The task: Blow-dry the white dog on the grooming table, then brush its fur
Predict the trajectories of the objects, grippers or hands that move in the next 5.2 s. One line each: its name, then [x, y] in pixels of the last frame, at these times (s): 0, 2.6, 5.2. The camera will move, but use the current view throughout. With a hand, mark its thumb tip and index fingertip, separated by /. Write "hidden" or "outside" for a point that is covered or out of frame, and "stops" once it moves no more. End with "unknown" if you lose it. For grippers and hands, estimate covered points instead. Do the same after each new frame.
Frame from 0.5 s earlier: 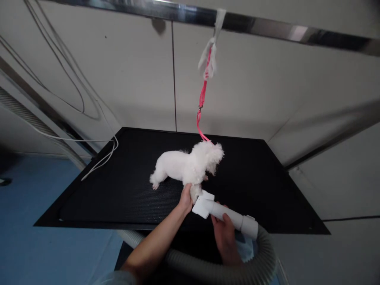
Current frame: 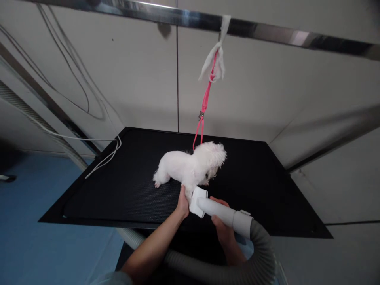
white blow-dryer nozzle with grey hose: [220, 211] [221, 207] [208, 200]
small white dog: [189, 168] [188, 169] [181, 172]
left hand: [184, 183]/[193, 184] [194, 189]/[196, 191] [176, 194]/[178, 193]
right hand: [211, 215]/[217, 203] [208, 205]/[217, 199] [208, 199]/[207, 194]

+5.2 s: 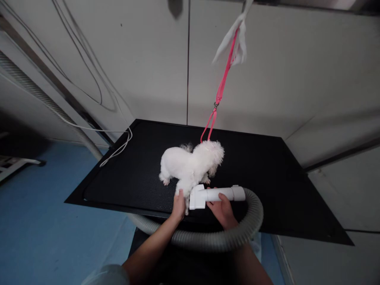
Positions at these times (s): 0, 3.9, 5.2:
white blow-dryer nozzle with grey hose: [217, 195] [206, 190] [208, 198]
small white dog: [190, 165] [183, 152] [184, 156]
left hand: [184, 187]/[187, 186] [180, 175]/[178, 184] [182, 183]/[183, 182]
right hand: [217, 194]/[216, 189] [207, 187]/[207, 184] [208, 196]/[209, 192]

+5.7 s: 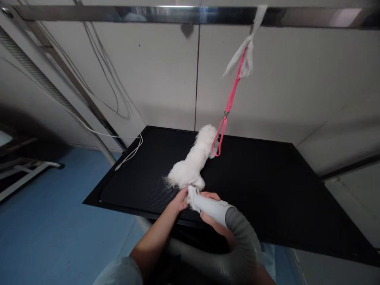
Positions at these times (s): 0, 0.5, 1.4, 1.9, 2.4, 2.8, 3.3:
white blow-dryer nozzle with grey hose: [210, 207] [209, 206] [206, 219] [204, 223] [228, 208] [223, 192] [219, 184]
small white dog: [194, 161] [195, 159] [195, 156] [198, 157] [197, 159] [195, 153] [192, 153]
left hand: [193, 186]/[196, 189] [179, 174]/[190, 175] [190, 173]/[194, 175] [187, 175]/[202, 180] [202, 186]/[199, 180] [196, 182]/[193, 185] [188, 180]/[190, 188]
right hand: [201, 208]/[205, 198] [199, 210]/[202, 196] [196, 222]/[199, 205] [195, 225]/[194, 208] [225, 207]/[227, 200] [226, 191]/[224, 188] [224, 184]/[218, 179]

